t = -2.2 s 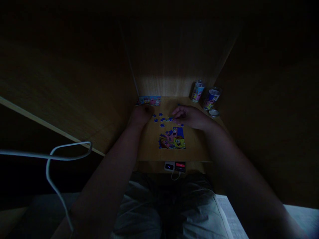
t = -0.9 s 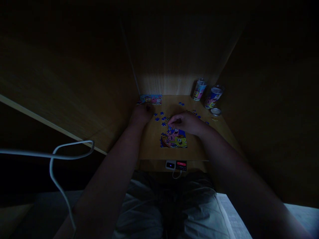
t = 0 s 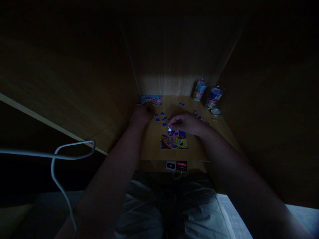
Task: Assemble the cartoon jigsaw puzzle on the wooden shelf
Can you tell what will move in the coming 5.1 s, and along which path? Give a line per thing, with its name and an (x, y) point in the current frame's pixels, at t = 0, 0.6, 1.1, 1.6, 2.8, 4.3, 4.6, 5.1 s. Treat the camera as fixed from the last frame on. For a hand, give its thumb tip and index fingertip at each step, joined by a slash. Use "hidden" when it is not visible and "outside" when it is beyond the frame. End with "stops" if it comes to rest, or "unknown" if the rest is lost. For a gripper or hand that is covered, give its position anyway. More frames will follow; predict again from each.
blue and pink jigsaw piece: (169, 129) (169, 120) (168, 129) stops
left hand: (152, 108)/(152, 110) (152, 108)/(153, 110) (152, 108)/(153, 110) (152, 108)/(152, 110) (163, 122)/(159, 116) (164, 124)/(164, 124) stops
right hand: (169, 128)/(168, 128) (170, 124)/(170, 124) (169, 131)/(169, 131) (180, 106)/(182, 115) (183, 117)/(182, 119) (185, 117)/(181, 118) (188, 115)/(184, 115) (189, 113)/(186, 113)

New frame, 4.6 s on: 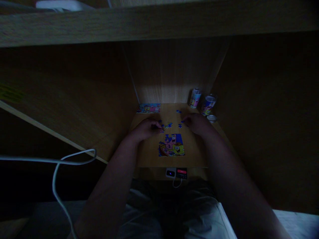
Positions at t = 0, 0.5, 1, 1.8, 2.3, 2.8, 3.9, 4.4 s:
blue jigsaw piece: hidden hidden hidden (150, 121) (150, 121) (150, 121) (163, 119) (168, 123)
left hand: (162, 132)/(162, 131) (162, 130)/(162, 131) (161, 130)/(160, 132) (145, 119)/(146, 118) unknown
right hand: (185, 122)/(182, 122) (187, 120)/(184, 120) (194, 115)/(193, 114) (205, 110)/(205, 112) (192, 117)/(191, 116) (189, 118)/(189, 119) (172, 122)/(170, 122) (168, 124)/(169, 124)

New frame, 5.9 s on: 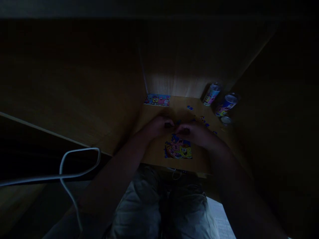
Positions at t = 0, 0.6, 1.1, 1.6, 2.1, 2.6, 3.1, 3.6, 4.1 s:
dark blue jigsaw piece: (167, 128) (167, 128) (167, 128) (167, 128) (167, 128) (167, 128) (168, 129) (172, 133) (171, 134)
left hand: (175, 128)/(174, 130) (171, 121)/(170, 122) (163, 112)/(160, 118) (162, 110)/(160, 116) (161, 110)/(160, 116) (166, 126)/(166, 124) (169, 133)/(168, 132) (172, 132)/(172, 133) (176, 132)/(175, 133)
right hand: (177, 136)/(176, 135) (183, 120)/(185, 125) (213, 104)/(211, 119) (208, 120)/(208, 134) (212, 117)/(208, 129) (213, 116)/(209, 128) (181, 138)/(184, 137) (182, 137)/(187, 138) (181, 137)/(187, 138)

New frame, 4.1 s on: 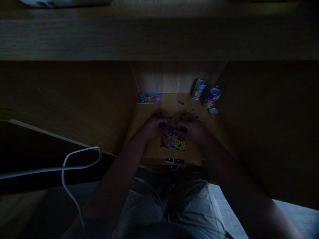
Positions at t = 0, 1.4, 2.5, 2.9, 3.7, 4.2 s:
left hand: (170, 128)/(169, 128) (165, 123)/(167, 123) (169, 128)/(169, 128) (169, 130)/(170, 130) (169, 128)/(170, 129) (159, 114)/(161, 115)

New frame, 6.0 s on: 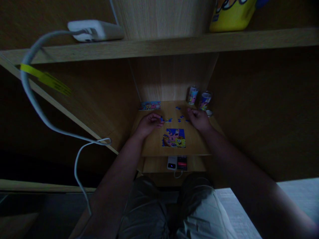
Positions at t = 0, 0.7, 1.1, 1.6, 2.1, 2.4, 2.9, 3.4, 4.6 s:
small blue jigsaw piece: (162, 120) (165, 128) (168, 130) stops
left hand: (163, 121)/(160, 119) (166, 128)/(165, 127) (155, 122)/(156, 122) (155, 119)/(157, 120) (159, 123)/(161, 123) (159, 122)/(161, 123) (150, 118)/(153, 117) stops
right hand: (187, 109)/(193, 119) (178, 121)/(186, 127) (183, 114)/(188, 122) (187, 111)/(187, 117) (179, 122)/(179, 120) (179, 123)/(180, 121) (199, 105)/(194, 107) (194, 108)/(191, 110) (181, 120)/(182, 119)

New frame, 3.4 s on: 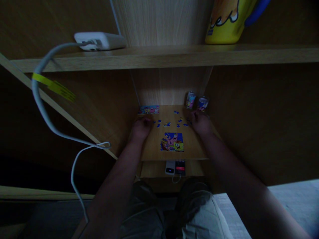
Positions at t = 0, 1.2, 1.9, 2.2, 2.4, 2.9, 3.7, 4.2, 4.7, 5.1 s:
bright blue jigsaw piece: (154, 122) (154, 122) (160, 123) (172, 129) (171, 129) (165, 132) stops
left hand: (149, 122)/(151, 122) (148, 123)/(151, 122) (159, 124)/(162, 124) (171, 132)/(171, 128) (172, 131)/(171, 129) (166, 130)/(163, 133) (163, 132)/(161, 134) (164, 132)/(160, 134) (162, 132)/(165, 130) (165, 135)/(165, 134)
right hand: (192, 113)/(189, 115) (179, 124)/(180, 123) (177, 124)/(177, 124) (173, 128)/(178, 126) (172, 130)/(178, 128) (171, 135)/(172, 134) (171, 138)/(172, 137) stops

